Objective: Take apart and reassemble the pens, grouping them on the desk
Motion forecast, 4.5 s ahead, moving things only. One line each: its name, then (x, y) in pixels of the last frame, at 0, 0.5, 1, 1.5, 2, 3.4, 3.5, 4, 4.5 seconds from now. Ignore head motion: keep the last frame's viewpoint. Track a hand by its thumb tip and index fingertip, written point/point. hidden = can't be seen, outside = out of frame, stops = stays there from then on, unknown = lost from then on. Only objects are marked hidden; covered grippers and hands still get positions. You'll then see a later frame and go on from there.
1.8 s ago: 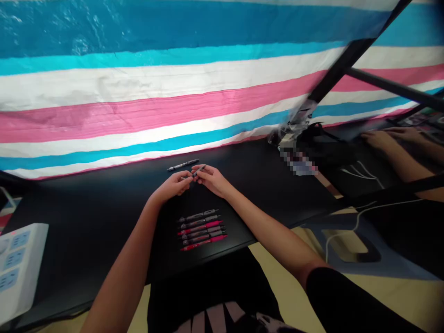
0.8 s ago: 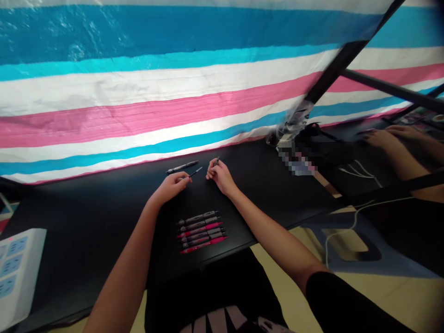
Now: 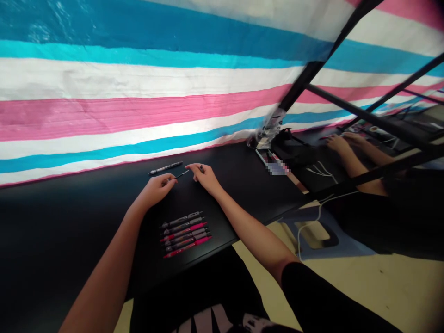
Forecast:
left hand: (176, 181)/(176, 184) (177, 181)/(177, 184) (176, 181)/(176, 183) (176, 181)/(177, 184) (176, 181)/(177, 183) (171, 177)/(171, 176) stops
right hand: (189, 165)/(186, 169) (284, 179)/(285, 173) (277, 176)/(277, 171) (271, 174)/(272, 165) (274, 165)/(264, 166) (188, 165)/(187, 164) stops

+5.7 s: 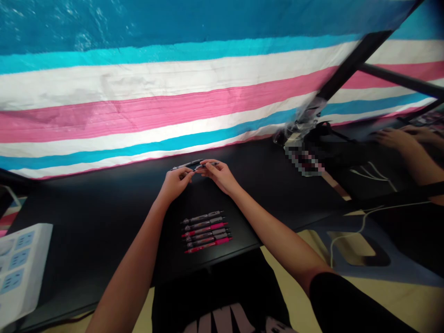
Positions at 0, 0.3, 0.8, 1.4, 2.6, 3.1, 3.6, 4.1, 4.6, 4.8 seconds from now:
left hand: (194, 173)/(194, 176) (194, 173)/(193, 180) (194, 174)/(194, 175) (190, 173)/(191, 172) (190, 174)/(191, 171) (191, 175)/(193, 174) (194, 176)/(195, 175) (189, 169)/(188, 171) (189, 168)/(189, 173) (183, 167)/(185, 166)
right hand: (205, 164)/(202, 164) (205, 165)/(201, 165) (204, 166)/(201, 166) (213, 158)/(210, 159) (212, 156)/(210, 161) (211, 159)/(207, 163) (205, 165)/(202, 167) (211, 161)/(210, 161) (201, 175)/(202, 170) (202, 172)/(204, 168)

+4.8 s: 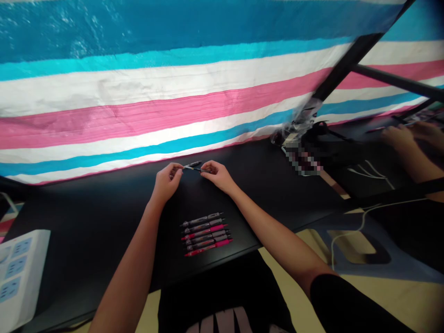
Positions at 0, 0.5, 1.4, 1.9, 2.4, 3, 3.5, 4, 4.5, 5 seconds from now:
black gel pen with clear barrel: (189, 167) (192, 168) (192, 168) (194, 176) (195, 175) (196, 174) (197, 175) (196, 175) (189, 171) (181, 171)
left hand: (181, 170)/(183, 169) (185, 170)/(185, 167) (187, 172)/(187, 171) (189, 178)/(191, 177) (191, 179)/(192, 178) (191, 179)/(192, 177) (192, 179)/(194, 177) (193, 180)/(194, 177) (185, 167)/(181, 163) (161, 163)/(173, 169)
right hand: (200, 174)/(202, 170) (204, 170)/(203, 169) (204, 172)/(205, 168) (201, 176)/(197, 174) (198, 177)/(199, 172) (202, 173)/(204, 176) (202, 171)/(206, 177) (200, 174)/(205, 178) (204, 165)/(207, 177) (199, 171)/(199, 172)

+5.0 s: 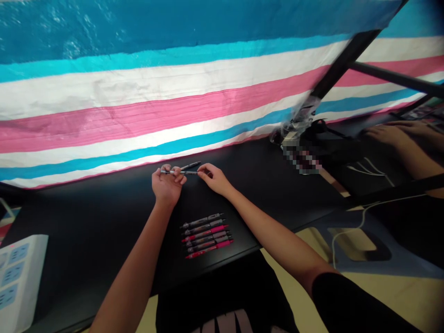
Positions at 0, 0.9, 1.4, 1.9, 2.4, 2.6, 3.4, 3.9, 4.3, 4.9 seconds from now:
black gel pen with clear barrel: (180, 172) (172, 173) (172, 172) (168, 172) (157, 171) (153, 170) (166, 171) (165, 173) (163, 172) (182, 173)
left hand: (160, 164)/(172, 171) (152, 170)/(159, 169) (151, 169)/(158, 169) (148, 171)/(155, 173) (134, 173)/(145, 173) (131, 172)/(139, 174) (143, 170)/(150, 173) (143, 171)/(149, 176) (140, 171)/(146, 174) (173, 167)/(175, 171)

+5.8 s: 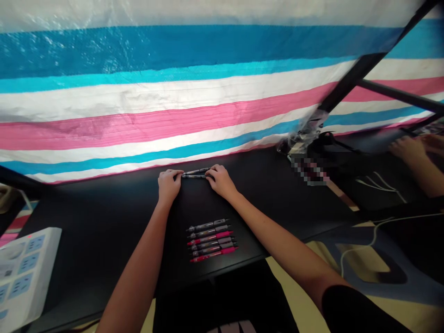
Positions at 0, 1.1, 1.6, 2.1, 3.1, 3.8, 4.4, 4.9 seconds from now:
grey and black gel pen: (207, 225) (207, 225) (207, 225) (207, 225) (207, 225) (207, 225) (207, 209) (195, 182)
left hand: (180, 173)/(184, 172) (185, 177)/(186, 173) (184, 177)/(186, 174) (184, 178)/(184, 172) (184, 178)/(186, 175) (195, 180)/(195, 179) (217, 207)/(213, 207) (200, 182)/(201, 180)
right hand: (207, 176)/(204, 176) (208, 173)/(205, 172) (206, 174)/(203, 172) (206, 174)/(204, 171) (206, 174)/(204, 171) (209, 166)/(208, 168) (213, 162)/(211, 167) (206, 168)/(207, 179)

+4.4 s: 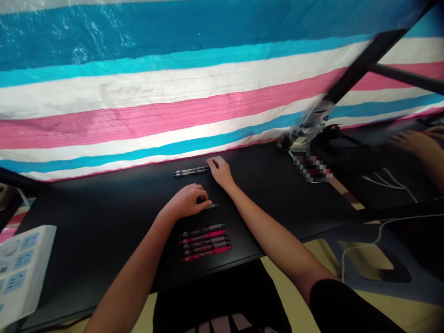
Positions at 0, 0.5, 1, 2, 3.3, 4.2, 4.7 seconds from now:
grey and black gel pen: (201, 208) (189, 180) (192, 176) (195, 177) (196, 173) stops
left hand: (211, 206)/(207, 206) (194, 180)/(196, 178) (191, 181)/(192, 182) (193, 181)/(193, 183) (190, 178)/(190, 182) (191, 177)/(192, 175) (190, 177)/(190, 175)
right hand: (209, 159)/(206, 164) (199, 166)/(202, 177) (196, 175)/(195, 171) (196, 173)/(199, 173) (200, 165)/(204, 169) (204, 163)/(203, 162) (203, 165)/(207, 166)

